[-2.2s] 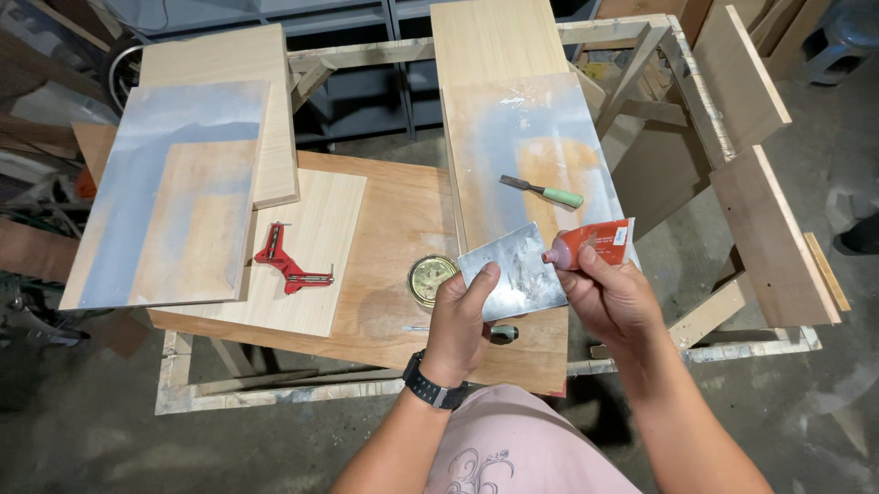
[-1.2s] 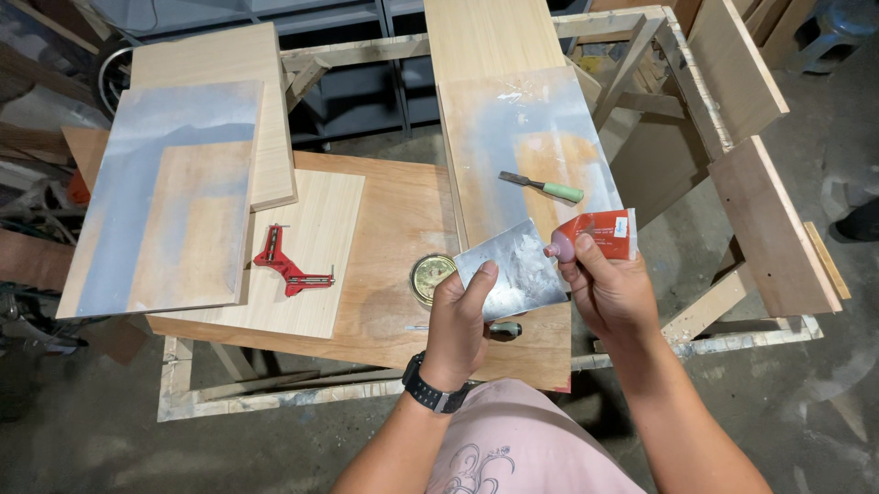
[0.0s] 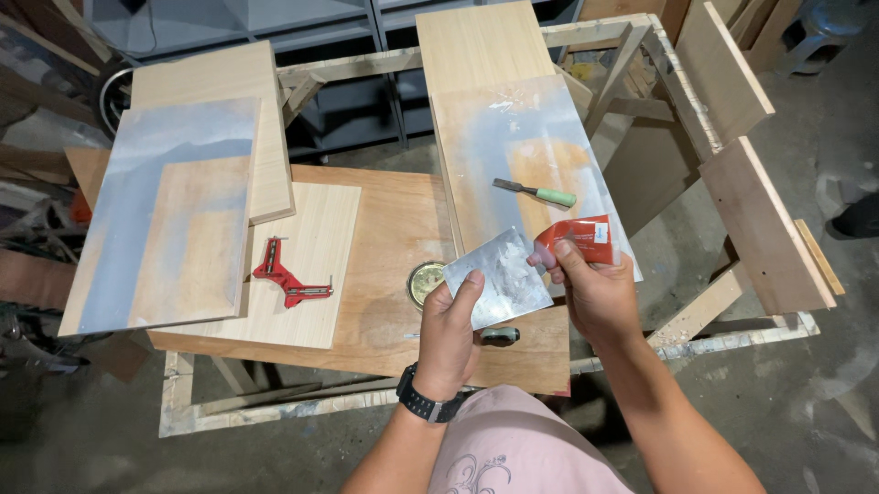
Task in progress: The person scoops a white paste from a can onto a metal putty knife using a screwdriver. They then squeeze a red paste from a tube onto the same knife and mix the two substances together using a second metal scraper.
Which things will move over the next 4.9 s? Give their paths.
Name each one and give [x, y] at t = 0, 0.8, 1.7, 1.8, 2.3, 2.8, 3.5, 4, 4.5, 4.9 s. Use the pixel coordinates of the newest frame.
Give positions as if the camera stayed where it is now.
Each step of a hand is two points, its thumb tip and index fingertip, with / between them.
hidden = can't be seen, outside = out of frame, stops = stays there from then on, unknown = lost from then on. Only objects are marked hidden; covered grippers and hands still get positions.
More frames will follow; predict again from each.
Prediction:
red paste tube: [573, 243] [567, 239] [567, 237] [567, 236] [558, 245] [563, 239] [573, 240] [576, 240] [567, 252] [559, 258]
left hand: [479, 261]/[494, 265] [472, 273]/[485, 264] [472, 270]/[485, 270] [470, 271]/[483, 271] [475, 262]/[487, 276] [475, 269]/[489, 283] [481, 267]/[488, 278] [482, 271]/[491, 285] stops
right hand: [555, 238]/[556, 243] [550, 239]/[543, 254] [553, 233]/[553, 243] [548, 231]/[546, 243] [539, 240]/[540, 253] [543, 235]/[544, 248] [549, 236]/[549, 246] [553, 239]/[557, 246] [548, 245]/[549, 256] [540, 250]/[539, 256]

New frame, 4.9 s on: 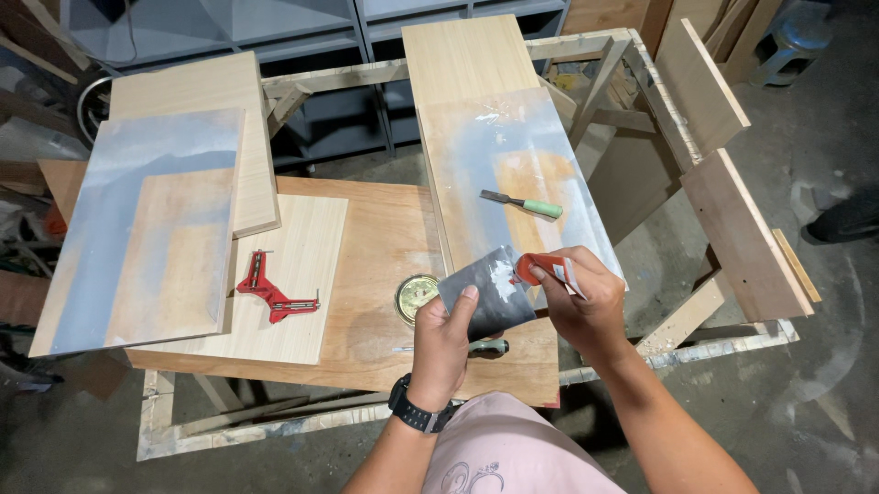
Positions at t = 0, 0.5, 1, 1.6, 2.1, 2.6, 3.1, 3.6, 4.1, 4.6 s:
metal putty knife with white paste: [488, 294] [486, 292] [488, 293] [489, 295] [490, 297] [493, 303] [483, 304] [449, 288] [428, 285] [393, 296]
red paste tube: [547, 272] [546, 273] [552, 274] [548, 275] [546, 280] [549, 286] [573, 268] [491, 307] [443, 342] [416, 344]
left hand: [473, 283]/[484, 296] [470, 285]/[481, 298] [478, 282]/[487, 291] [477, 288]/[487, 298] [482, 287]/[492, 304] [486, 294]/[497, 313] [468, 292]/[476, 297] [416, 284]/[445, 279] [393, 288]/[435, 296] [357, 304]/[393, 305]
right hand: [528, 264]/[527, 270] [533, 266]/[527, 266] [538, 265]/[538, 273] [536, 267]/[532, 274] [532, 272]/[525, 270] [537, 278]/[529, 278] [552, 270]/[550, 284] [492, 311]/[495, 316] [449, 351]/[457, 356] [491, 305]/[481, 286]

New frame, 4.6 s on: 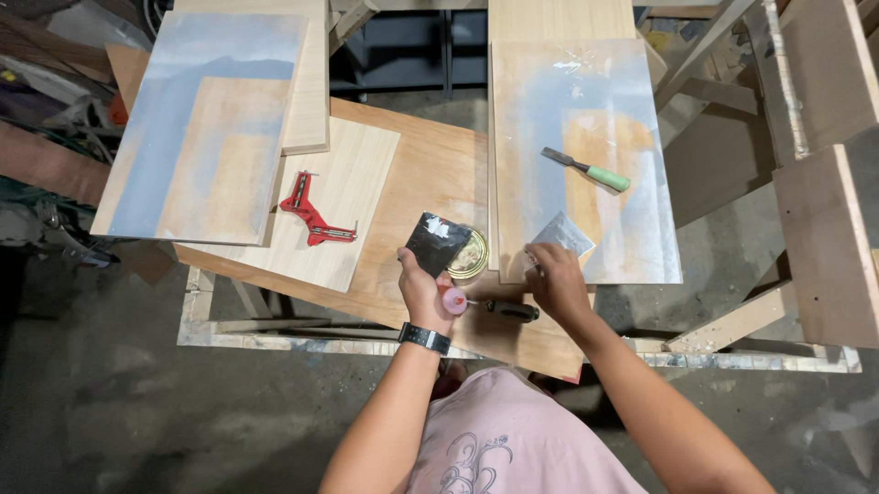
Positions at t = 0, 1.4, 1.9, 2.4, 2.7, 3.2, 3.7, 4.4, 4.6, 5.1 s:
metal putty knife with white paste: [437, 244] [425, 239] [428, 238] [410, 241] [397, 249] [365, 261] [418, 263] [493, 264] [497, 268] [522, 279]
red paste tube: [452, 296] [442, 293] [448, 297] [434, 299] [426, 306] [434, 290] [428, 282] [420, 272] stops
plain metal scraper: [563, 239] [563, 239] [563, 239] [563, 239] [563, 239] [563, 239] [563, 239] [541, 269] [579, 274] [609, 289]
small translucent tube cap: [530, 263] [439, 298] [456, 300] [443, 303] [435, 310] [449, 304] hidden hidden hidden [434, 286]
left hand: [400, 245]/[436, 253] [395, 238]/[425, 245] [397, 237]/[426, 241] [377, 240]/[408, 241] [367, 252]/[396, 252] [332, 263]/[362, 256] [383, 252]/[417, 258] [461, 241]/[488, 261] [470, 245]/[494, 265] [493, 257]/[501, 272]
right hand: [532, 272]/[526, 251] [448, 302]/[435, 296] [468, 289]/[481, 311] [445, 310]/[446, 292] [426, 308]/[428, 302] [446, 302]/[453, 301] [494, 291]/[488, 293] [547, 292]/[535, 261] [574, 279]/[581, 272] [610, 299]/[618, 287]

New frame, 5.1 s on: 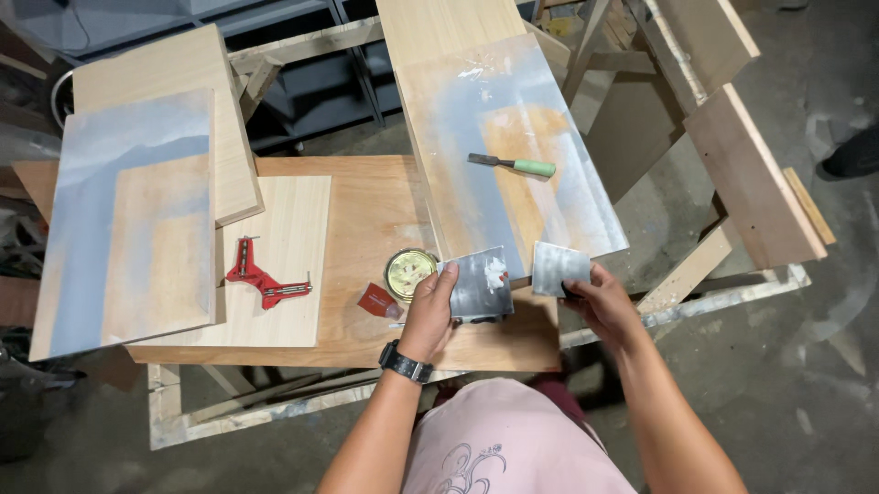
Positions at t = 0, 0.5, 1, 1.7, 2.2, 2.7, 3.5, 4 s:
metal putty knife with white paste: [477, 284] [522, 274] [530, 285] [512, 263] [559, 261] [598, 266] [593, 278] [695, 300]
plain metal scraper: [560, 270] [607, 259] [588, 264] [599, 278] [640, 274] [678, 263] [722, 260] [809, 307]
left hand: [443, 270]/[455, 283] [499, 251]/[508, 271] [509, 257]/[517, 279] [482, 247]/[494, 264] [542, 247]/[550, 249] [579, 249]/[590, 247] [576, 251]/[582, 263] [701, 267]/[699, 289]
right hand: [562, 280]/[567, 266] [600, 260]/[601, 253] [581, 265]/[582, 258] [592, 280]/[588, 268] [631, 296]/[618, 272] [662, 294]/[659, 269] [716, 264]/[723, 240] [792, 305]/[800, 279]

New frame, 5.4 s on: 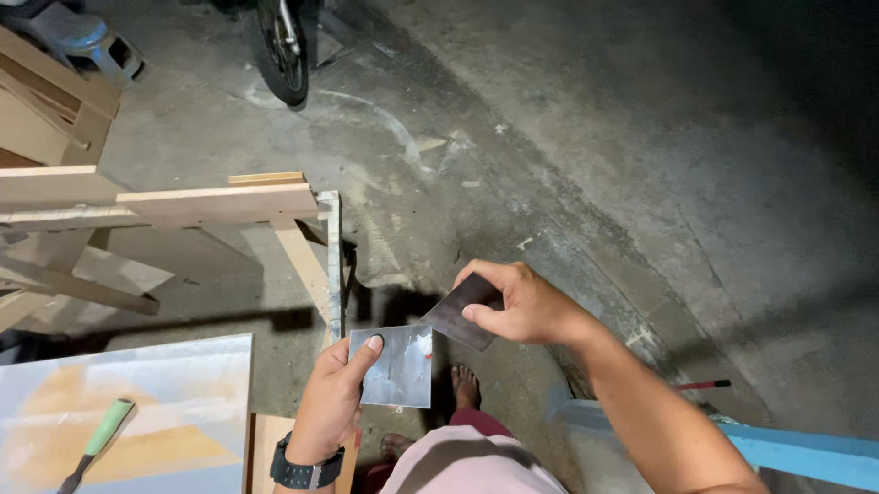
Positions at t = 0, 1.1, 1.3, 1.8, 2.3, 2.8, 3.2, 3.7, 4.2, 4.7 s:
metal putty knife with white paste: [391, 365] [327, 425] [320, 433] [311, 429] [298, 419] [298, 424] [300, 418] [282, 415] [262, 428] [263, 433]
plain metal scraper: [463, 312] [341, 355] [335, 358] [340, 350] [342, 348] [347, 361] [357, 367] [332, 409] [290, 421] [294, 408]
left hand: [377, 339]/[371, 367] [291, 408]/[301, 421] [290, 411]/[300, 424] [282, 403]/[293, 412] [277, 396]/[293, 404] [276, 401]/[291, 407] [278, 398]/[296, 402] [250, 397]/[267, 396] [229, 442]/[244, 418] [229, 436]/[245, 432]
right hand: [469, 311]/[459, 301] [343, 344]/[289, 353] [338, 351]/[285, 355] [347, 349]/[309, 338] [338, 346]/[331, 336] [344, 356]/[337, 347] [353, 364]/[343, 355] [322, 410]/[312, 395] [337, 431]/[306, 436] [327, 426]/[285, 420]

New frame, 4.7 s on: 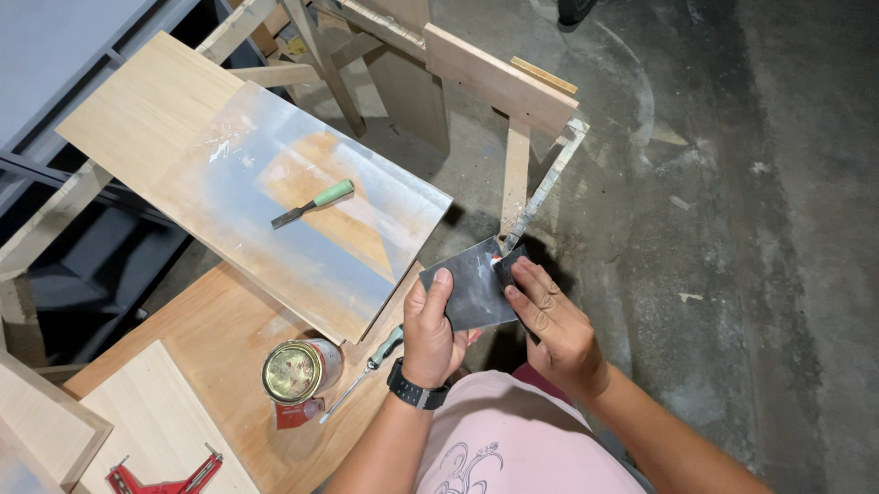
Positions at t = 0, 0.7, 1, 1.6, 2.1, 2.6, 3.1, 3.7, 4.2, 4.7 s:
metal putty knife with white paste: [470, 284] [456, 290] [455, 302] [460, 305] [452, 299] [459, 305] [510, 286] [521, 260] [520, 265] [501, 273]
plain metal scraper: [516, 285] [536, 294] [552, 275] [533, 287] [490, 297] [516, 287] [572, 259] [606, 231] [593, 235] [583, 242]
left hand: [447, 267]/[459, 273] [430, 262]/[442, 271] [436, 272]/[446, 278] [448, 278]/[460, 298] [429, 272]/[441, 287] [439, 271]/[448, 280] [494, 256]/[506, 265] [505, 233]/[514, 245] [505, 235]/[511, 250] [484, 248]/[490, 258]
right hand: [532, 319]/[504, 289] [538, 288]/[534, 264] [560, 269]/[561, 250] [542, 276]/[540, 260] [527, 308]/[495, 301] [537, 313]/[494, 309] [607, 270]/[558, 282] [639, 245]/[593, 255] [630, 240]/[580, 257] [627, 254]/[569, 267]

